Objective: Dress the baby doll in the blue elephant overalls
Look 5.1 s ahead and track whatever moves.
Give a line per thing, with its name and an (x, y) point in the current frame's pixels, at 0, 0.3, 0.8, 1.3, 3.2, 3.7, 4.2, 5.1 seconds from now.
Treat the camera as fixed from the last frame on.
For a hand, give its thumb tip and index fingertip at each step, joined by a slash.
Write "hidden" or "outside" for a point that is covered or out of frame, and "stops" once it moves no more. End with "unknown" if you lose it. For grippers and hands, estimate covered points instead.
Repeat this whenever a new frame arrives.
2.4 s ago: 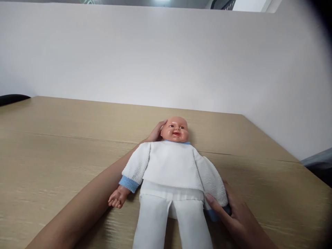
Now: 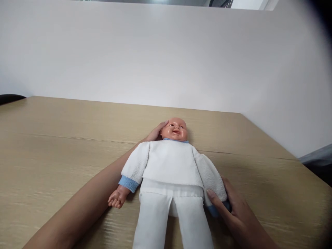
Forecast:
left hand: (168, 121)/(177, 127) (167, 121)/(176, 127) (168, 121)/(176, 126) (160, 120)/(169, 121) outside unknown

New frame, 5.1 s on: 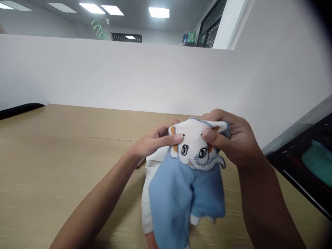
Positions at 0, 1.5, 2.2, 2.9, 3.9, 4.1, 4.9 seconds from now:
blue elephant overalls: (189, 178) (173, 169) (170, 167) (176, 164) (178, 154) (176, 155) (172, 224)
left hand: (183, 136)/(181, 140) (167, 146)/(170, 135) (169, 148)/(173, 138) (172, 141)/(171, 144) (161, 166)/(161, 161) (166, 166)/(162, 158) (164, 219)/(163, 209)
right hand: (198, 134)/(205, 135) (192, 180)/(180, 159) (176, 178)/(163, 163) (189, 186)/(168, 164) (186, 157)/(168, 142) (181, 155)/(166, 143) (178, 218)/(170, 214)

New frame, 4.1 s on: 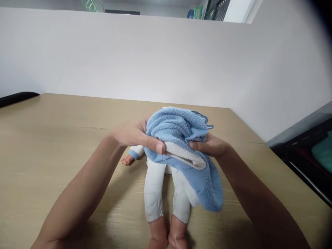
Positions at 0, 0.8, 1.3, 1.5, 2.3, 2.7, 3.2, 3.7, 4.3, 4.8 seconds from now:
blue elephant overalls: (182, 147) (176, 216) (171, 189) (170, 175) (164, 217) (163, 225) (166, 221) (165, 190) (170, 193) (176, 200)
left hand: (172, 161)/(165, 150) (167, 212)/(165, 201) (161, 182)/(161, 169) (160, 171)/(159, 160) (151, 212)/(151, 199) (149, 222)/(150, 204) (149, 213)/(151, 194) (148, 188)/(152, 181) (149, 199)/(151, 171) (181, 201)/(176, 178)
right hand: (187, 147)/(169, 134) (182, 211)/(173, 207) (173, 185)/(171, 185) (171, 174)/(171, 170) unknown

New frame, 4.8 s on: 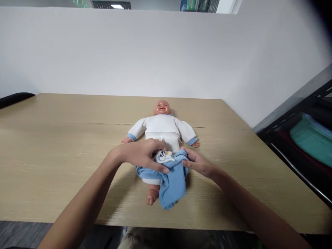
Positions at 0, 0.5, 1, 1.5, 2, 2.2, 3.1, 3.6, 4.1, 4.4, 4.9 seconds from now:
blue elephant overalls: (167, 174) (167, 174) (170, 170) (171, 175) (172, 172) (171, 166) (171, 163) (170, 160) (170, 180) (173, 184) (174, 184)
left hand: (169, 172)/(167, 158) (172, 172)/(177, 155) (170, 170)/(170, 170) (161, 186)/(167, 180) (170, 171)/(171, 170) (151, 182)/(168, 175) (170, 170)/(172, 170) (175, 168)/(173, 161) (176, 178)/(181, 174) (171, 181)/(181, 170) (168, 188)/(180, 168)
right hand: (180, 164)/(176, 159) (183, 181)/(178, 177) (187, 166)/(182, 169) (191, 173)/(181, 169) (193, 181)/(172, 169) (192, 168)/(179, 167) (194, 176)/(181, 177) (182, 152)/(180, 151) (172, 195)/(172, 185) (186, 196)/(186, 199) (186, 192)/(185, 182)

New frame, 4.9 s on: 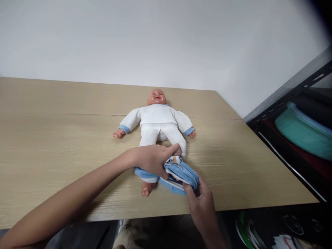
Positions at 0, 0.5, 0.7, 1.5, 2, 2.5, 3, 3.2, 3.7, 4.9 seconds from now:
blue elephant overalls: (173, 174) (172, 162) (172, 160) (169, 160) (162, 167) (159, 160) (159, 154) (159, 156) (159, 154) (159, 147)
left hand: (167, 178)/(179, 158) (172, 172)/(176, 150) (174, 170)/(178, 148) (167, 171)/(170, 160) (147, 170)/(152, 156) (143, 146)/(145, 145) (143, 149)/(143, 144) (144, 149)/(148, 144) (143, 135)/(143, 138) (136, 128)/(138, 132)
right hand: (184, 181)/(183, 171) (187, 164)/(188, 155) (186, 158)/(189, 151) (185, 166)/(184, 158) (187, 160)/(186, 158) (176, 158)/(177, 154) (175, 137)/(173, 139) (175, 137)/(173, 139) (178, 133)/(178, 137) (182, 126)/(176, 131)

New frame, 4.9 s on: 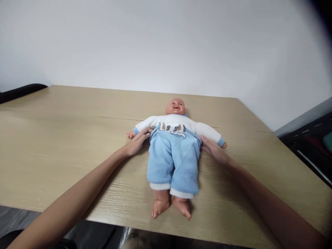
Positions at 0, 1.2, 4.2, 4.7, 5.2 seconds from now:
left hand: (151, 134)/(153, 138) (149, 130)/(153, 130) unknown
right hand: (198, 136)/(191, 139) (196, 139)/(191, 141) (196, 133)/(191, 131) (192, 137)/(191, 135) (194, 135)/(194, 139)

